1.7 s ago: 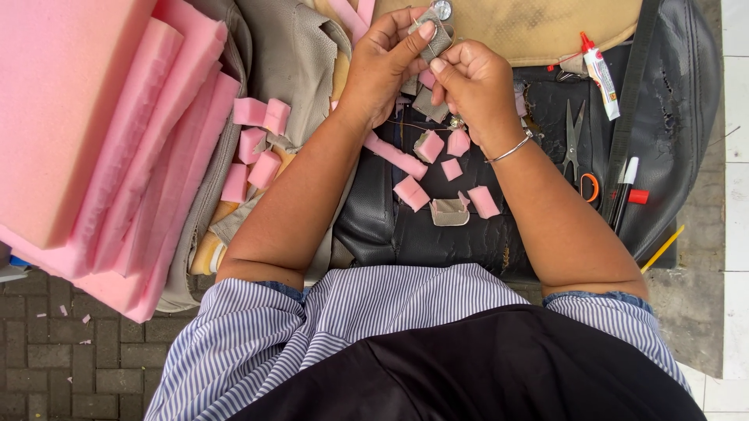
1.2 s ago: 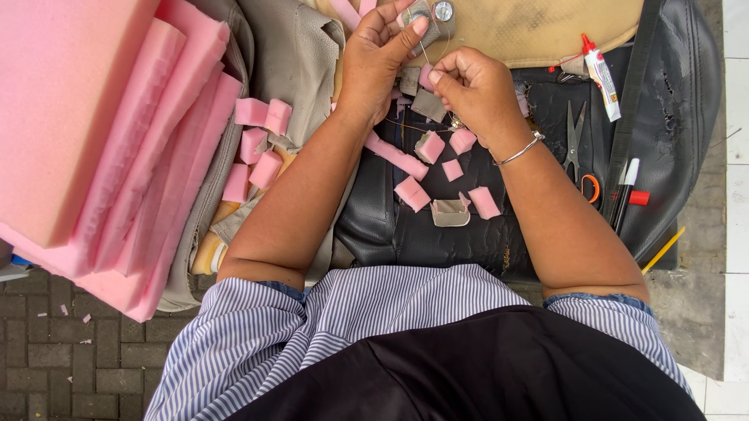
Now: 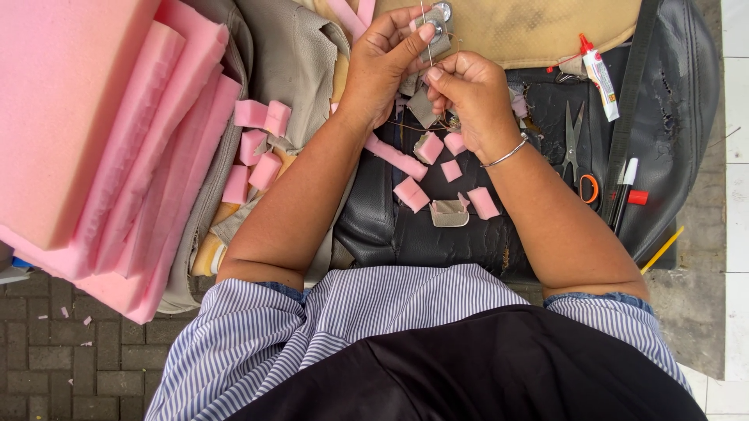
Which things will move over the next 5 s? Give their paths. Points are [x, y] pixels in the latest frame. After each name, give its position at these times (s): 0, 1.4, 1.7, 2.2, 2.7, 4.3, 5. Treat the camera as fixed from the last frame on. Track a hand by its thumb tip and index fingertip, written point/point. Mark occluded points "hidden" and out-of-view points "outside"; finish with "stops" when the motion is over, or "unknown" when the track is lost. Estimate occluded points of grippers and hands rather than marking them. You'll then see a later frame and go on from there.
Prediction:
grey fabric-covered foam block with crystal button: [432, 34] [456, 88] [456, 86] [443, 78] [425, 65] [420, 67] [462, 35]
long needle with orange thread: [428, 47] [466, 39] [475, 43] hidden hidden hidden hidden
left hand: [429, 34]/[428, 15] [461, 92]/[465, 70] [461, 92]/[468, 68] [448, 82]/[453, 63] [429, 60]/[437, 43] [429, 58]/[433, 44] [419, 31]/[418, 13]
right hand: [430, 74]/[434, 82] [464, 56]/[468, 57] [476, 46]/[470, 45] [611, 15]/[646, 16] [589, 16]/[600, 18] outside/[675, 10] [461, 55]/[473, 20]

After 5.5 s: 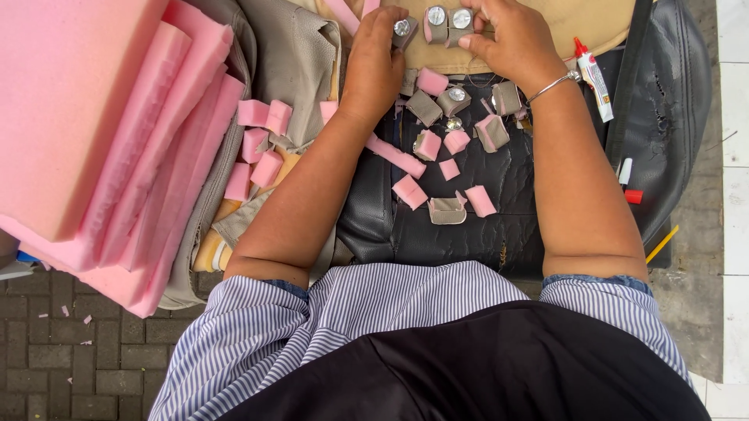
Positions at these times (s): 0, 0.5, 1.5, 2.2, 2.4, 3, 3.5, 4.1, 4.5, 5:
grey fabric-covered foam block with crystal button: [454, 99] [454, 99] [456, 94] [461, 59] [445, 42] [428, 20] [428, 25] [432, 36] [433, 33] [442, 39]
grey fabric-covered foam block with crystal button: [403, 32] [408, 27] [410, 17] stops
long needle with orange thread: hidden hidden hidden hidden hidden [454, 32] [451, 57] [447, 62] stops
left hand: [388, 58]/[405, 15] [407, 47]/[396, 0] [414, 86]/[386, 90] [443, 45]/[455, 38] [437, 37]/[443, 22] [426, 26]/[421, 3] [427, 32]/[421, 8] [424, 25]/[428, 17] [429, 33]/[428, 18] [441, 42]/[441, 25]
right hand: [466, 43]/[464, 9] [495, 40]/[495, 27] [450, 108]/[455, 77] [454, 82]/[453, 36] [490, 61]/[473, 35] [473, 57]/[466, 52] [457, 66]/[470, 55] [462, 66]/[459, 63] [455, 65]/[460, 65] [450, 61]/[460, 58]

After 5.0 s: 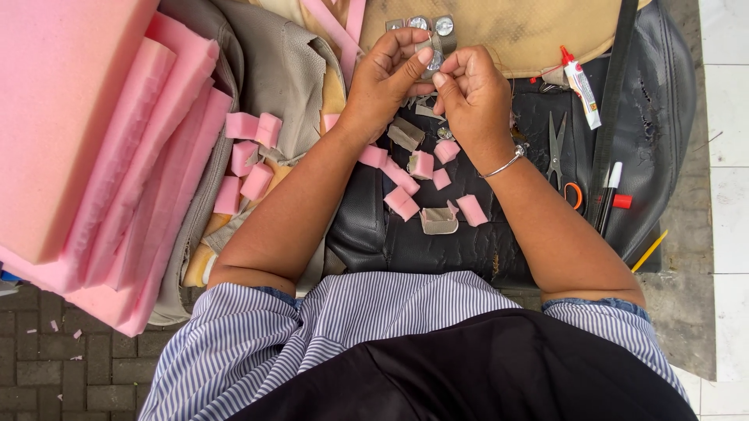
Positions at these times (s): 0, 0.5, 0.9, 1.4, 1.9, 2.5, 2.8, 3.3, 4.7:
grey fabric-covered foam block with crystal button: [429, 55] [414, 43] [420, 52] [419, 54] [410, 39] [419, 54] [424, 59] [434, 79] [425, 85]
long needle with orange thread: [431, 71] [428, 75] [428, 76] [426, 72] [425, 69] [424, 81] [434, 73] [456, 59] hidden
left hand: [428, 56]/[428, 39] [420, 48]/[408, 24] [426, 58]/[415, 34] [423, 52]/[417, 35] [414, 45]/[399, 13] [425, 58]/[419, 37] [432, 65]/[426, 44] [447, 91]/[451, 65] [434, 91]/[443, 83]
right hand: [438, 74]/[448, 72] [434, 80]/[440, 76] [434, 80]/[443, 83] [432, 80]/[439, 82] [428, 84]/[434, 83] [430, 87]/[434, 97] [428, 86]/[434, 95] [447, 74]/[451, 72] [677, 9]/[694, 8]

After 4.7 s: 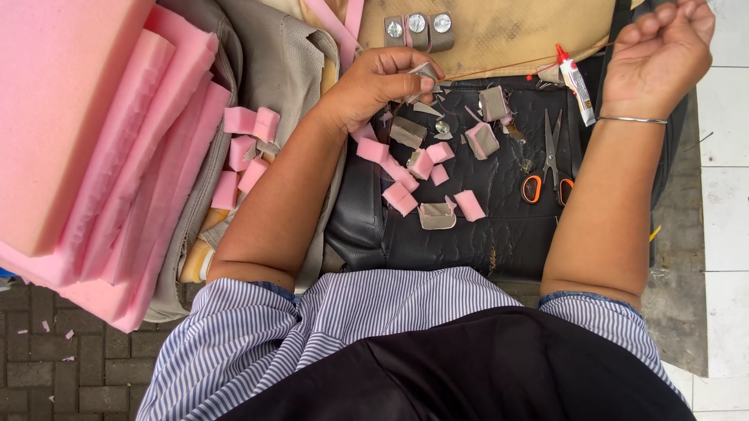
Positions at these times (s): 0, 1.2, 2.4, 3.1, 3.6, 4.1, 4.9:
grey fabric-covered foam block with crystal button: [424, 80] [415, 72] [416, 75] [421, 71] [422, 61] [416, 41] [415, 39]
left hand: [432, 85]/[441, 78] [424, 70]/[433, 65] [429, 73]/[434, 70] [415, 82]/[439, 55] [427, 46]/[442, 30] [410, 30]/[414, 13] [406, 30]/[422, 17]
right hand: [669, 8]/[685, 7] [575, 35]/[568, 18] [525, 23]/[525, 41] [558, 17]/[554, 34] [478, 56]/[483, 69] [501, 66]/outside [487, 57]/[474, 55]

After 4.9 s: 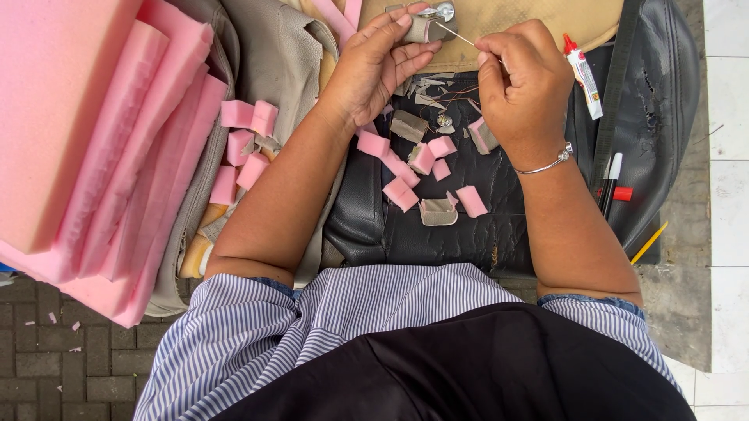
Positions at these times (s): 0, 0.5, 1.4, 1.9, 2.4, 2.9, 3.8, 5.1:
grey fabric-covered foam block with crystal button: [417, 29] [429, 40] [429, 42] [433, 47] [422, 46] [423, 35] [414, 25] [426, 38]
long needle with orange thread: [456, 35] [460, 38] [457, 42] [457, 42] [450, 48] [453, 46] [436, 47] [442, 53]
left hand: [407, 20]/[425, 6] [414, 25]/[435, 14] [412, 26]/[435, 16] [416, 41]/[437, 24] [411, 23]/[432, 16] [418, 31]/[420, 3] [414, 31]/[412, 4] [425, 38]/[429, 22]
right hand: [491, 48]/[478, 46] [495, 49]/[481, 47] [491, 53]/[479, 49] [494, 58]/[479, 50] [484, 63]/[470, 55] [484, 61]/[473, 54] [450, 70]/[448, 71] [447, 66]/[447, 71]

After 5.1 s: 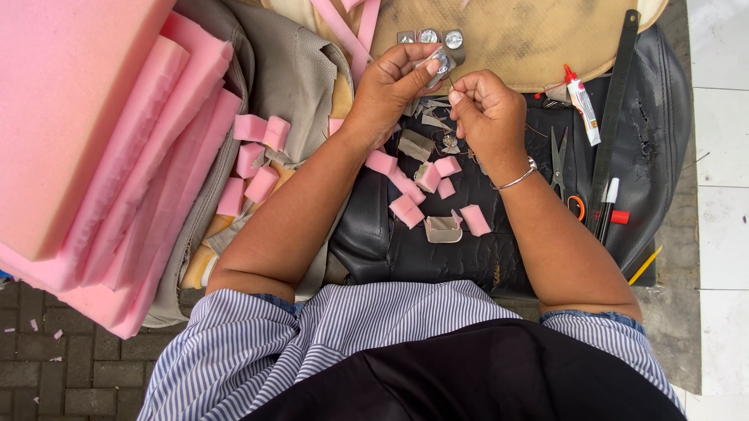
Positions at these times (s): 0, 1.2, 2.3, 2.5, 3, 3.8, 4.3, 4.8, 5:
grey fabric-covered foam block with crystal button: [437, 66] [431, 61] [428, 71] [432, 71] [425, 64] [431, 71] [421, 65] [431, 75] [431, 76]
long needle with orange thread: [451, 81] [449, 81] [442, 86] [445, 88] [442, 88] [437, 89] [435, 83] [439, 89] [438, 88]
left hand: [436, 66]/[439, 51] [434, 67]/[438, 43] [436, 69]/[448, 62] [439, 72]/[453, 59] [428, 60]/[429, 58] [432, 62]/[445, 56] [423, 55]/[412, 52] [441, 67]/[431, 69] [442, 72]/[430, 69]
right hand: [455, 93]/[455, 97] [454, 91]/[456, 97] [446, 95]/[449, 101] [448, 89]/[451, 97] [448, 92]/[451, 99] [441, 94]/[441, 99] stops

